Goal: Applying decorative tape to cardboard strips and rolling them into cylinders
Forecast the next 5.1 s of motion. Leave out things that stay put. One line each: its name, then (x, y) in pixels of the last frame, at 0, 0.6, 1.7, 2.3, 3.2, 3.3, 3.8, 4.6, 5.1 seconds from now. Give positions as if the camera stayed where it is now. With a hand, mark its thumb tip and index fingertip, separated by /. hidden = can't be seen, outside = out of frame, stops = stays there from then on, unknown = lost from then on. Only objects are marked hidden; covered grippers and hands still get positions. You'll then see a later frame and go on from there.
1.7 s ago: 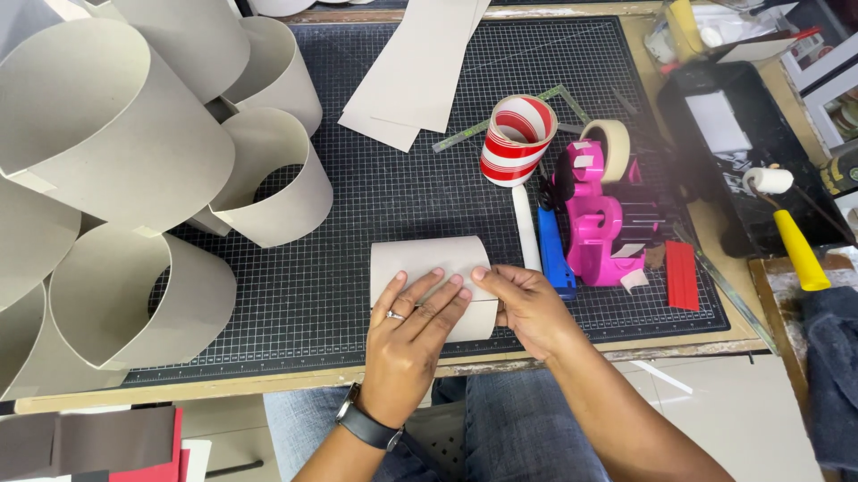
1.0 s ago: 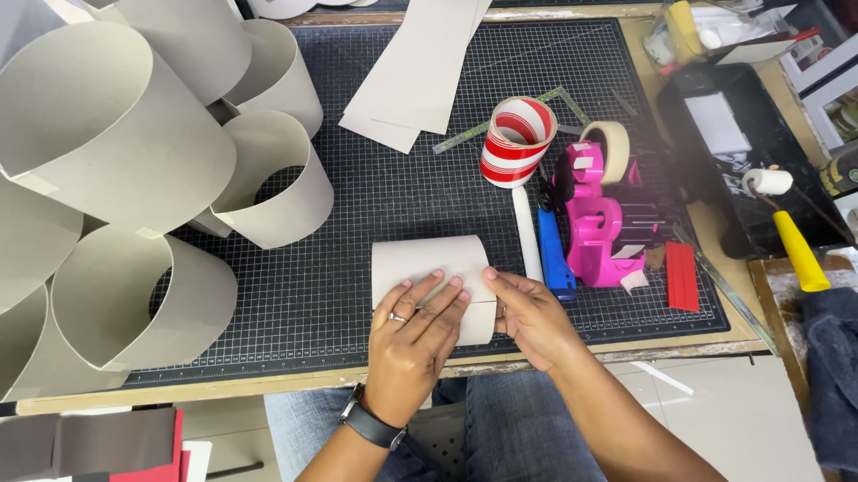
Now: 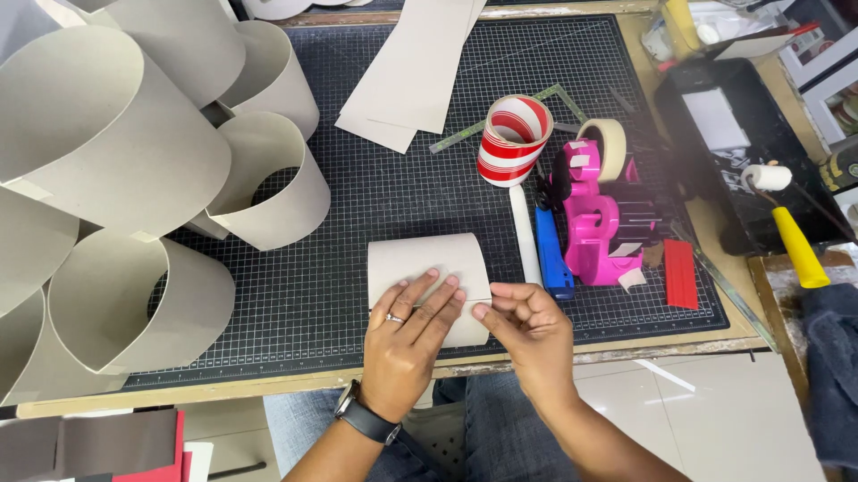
right hand: (478, 312)/(492, 289) (478, 313)/(488, 292) (477, 315)/(490, 301) (475, 316)/(488, 302) (474, 317)/(488, 297) (475, 317)/(489, 300) (476, 315)/(488, 300) (633, 258)/(646, 262) (621, 254)/(637, 250)

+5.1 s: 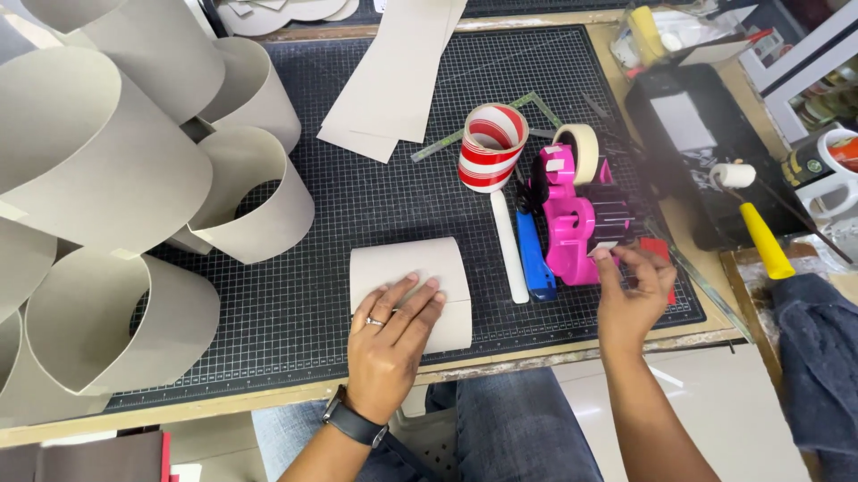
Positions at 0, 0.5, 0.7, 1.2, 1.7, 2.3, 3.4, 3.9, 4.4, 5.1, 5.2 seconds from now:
small piece of masking tape: (603, 249) (552, 270) (501, 294) (454, 301) (449, 301) (448, 300) (454, 302) stops
right hand: (599, 253)/(613, 249) (556, 277)/(559, 271) (511, 296)/(502, 279) (465, 296)/(444, 255) (460, 296)/(442, 264) (458, 300)/(437, 268) (437, 325)/(457, 221) (447, 302)/(447, 297) (454, 290)/(467, 313) (458, 299)/(469, 309) (460, 300)/(476, 309)

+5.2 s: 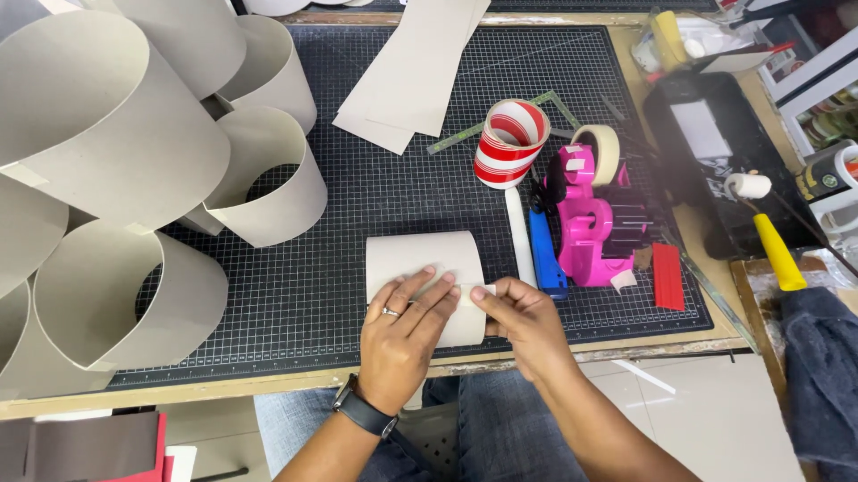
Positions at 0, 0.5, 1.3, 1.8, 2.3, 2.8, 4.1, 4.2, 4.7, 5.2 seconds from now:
right hand: (477, 293)/(492, 303) (481, 294)/(487, 304) (490, 298)/(488, 299) (484, 301)/(475, 292) (483, 305)/(478, 295) (477, 304)/(468, 293) (498, 279)/(493, 302) (480, 295)/(488, 308) (475, 289)/(468, 304) (462, 294)/(484, 318)

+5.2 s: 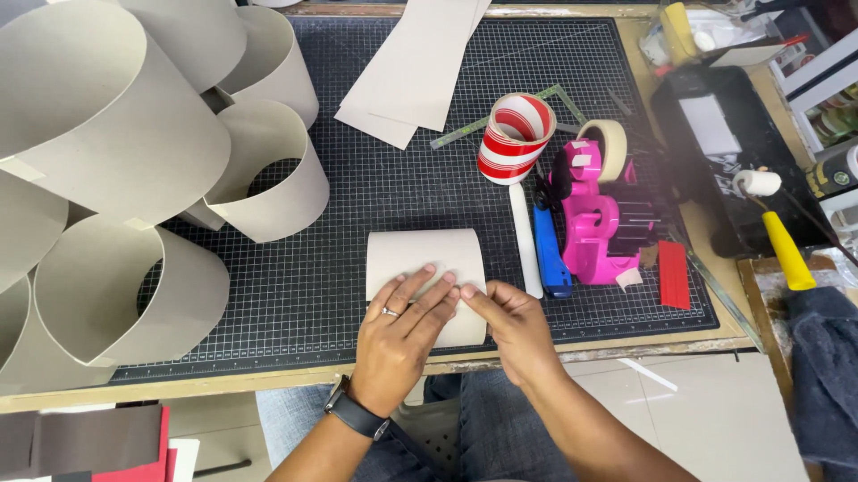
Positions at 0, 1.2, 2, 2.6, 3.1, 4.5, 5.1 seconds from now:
grey cardboard strip rolled into a cylinder: (426, 284) (427, 284) (427, 284) (423, 275) (452, 345) (434, 292) (435, 291)
left hand: (446, 313)/(461, 293) (451, 311)/(456, 292) (451, 309)/(457, 292) (453, 313)/(458, 290) (460, 325)/(427, 242) (467, 287)/(477, 263) (468, 295)/(479, 271)
right hand: (466, 291)/(488, 315) (472, 283)/(485, 311) (486, 283)/(463, 289) (462, 278)/(466, 289) (443, 303)/(431, 292) (480, 284)/(474, 292) (479, 290)/(469, 290)

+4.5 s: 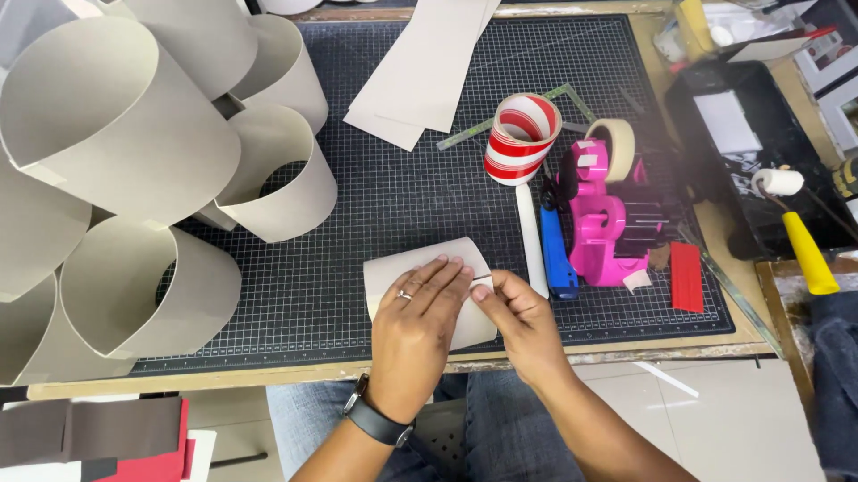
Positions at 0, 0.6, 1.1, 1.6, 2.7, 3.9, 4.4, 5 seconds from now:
small piece of masking tape: hidden hidden hidden hidden hidden (631, 242) (638, 241) (499, 262)
left hand: (462, 292)/(472, 269) (462, 301)/(474, 277) (498, 336)/(479, 287) (494, 346)/(477, 292) (489, 357)/(475, 301) (490, 357)/(474, 303) (489, 357)/(475, 305) (484, 350)/(475, 305)
right hand: (477, 289)/(472, 297) (477, 295)/(467, 295) (481, 299)/(469, 303) (498, 296)/(488, 296) (668, 238)/(648, 238) (655, 234)/(664, 244) (643, 241)/(650, 250) (486, 320)/(507, 267)

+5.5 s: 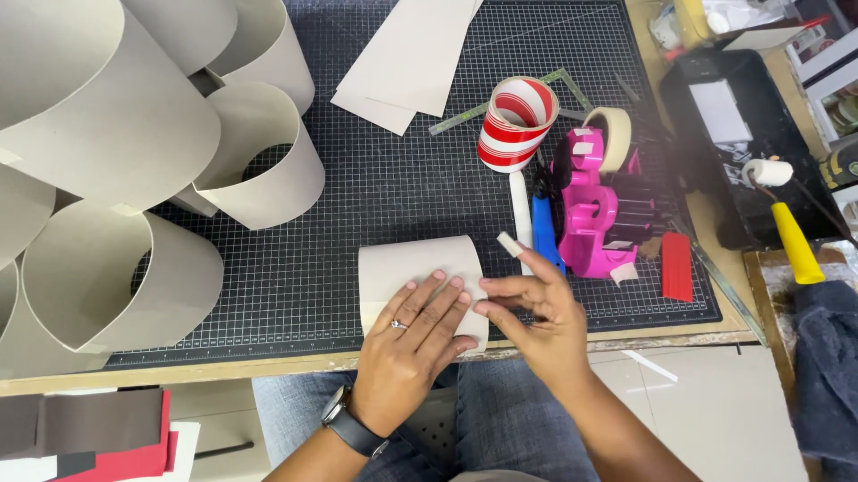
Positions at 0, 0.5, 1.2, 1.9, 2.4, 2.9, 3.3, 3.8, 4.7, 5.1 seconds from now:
small piece of masking tape: (509, 244) (501, 302) (480, 301) stops
right hand: (479, 312)/(517, 248) (505, 300)/(489, 278) (483, 293)/(464, 239) (469, 299)/(461, 236) (468, 306)/(471, 223) (483, 299)/(477, 281) (469, 291)/(489, 310) (472, 309)/(473, 310) (505, 290)/(492, 300) (492, 302)/(492, 305)

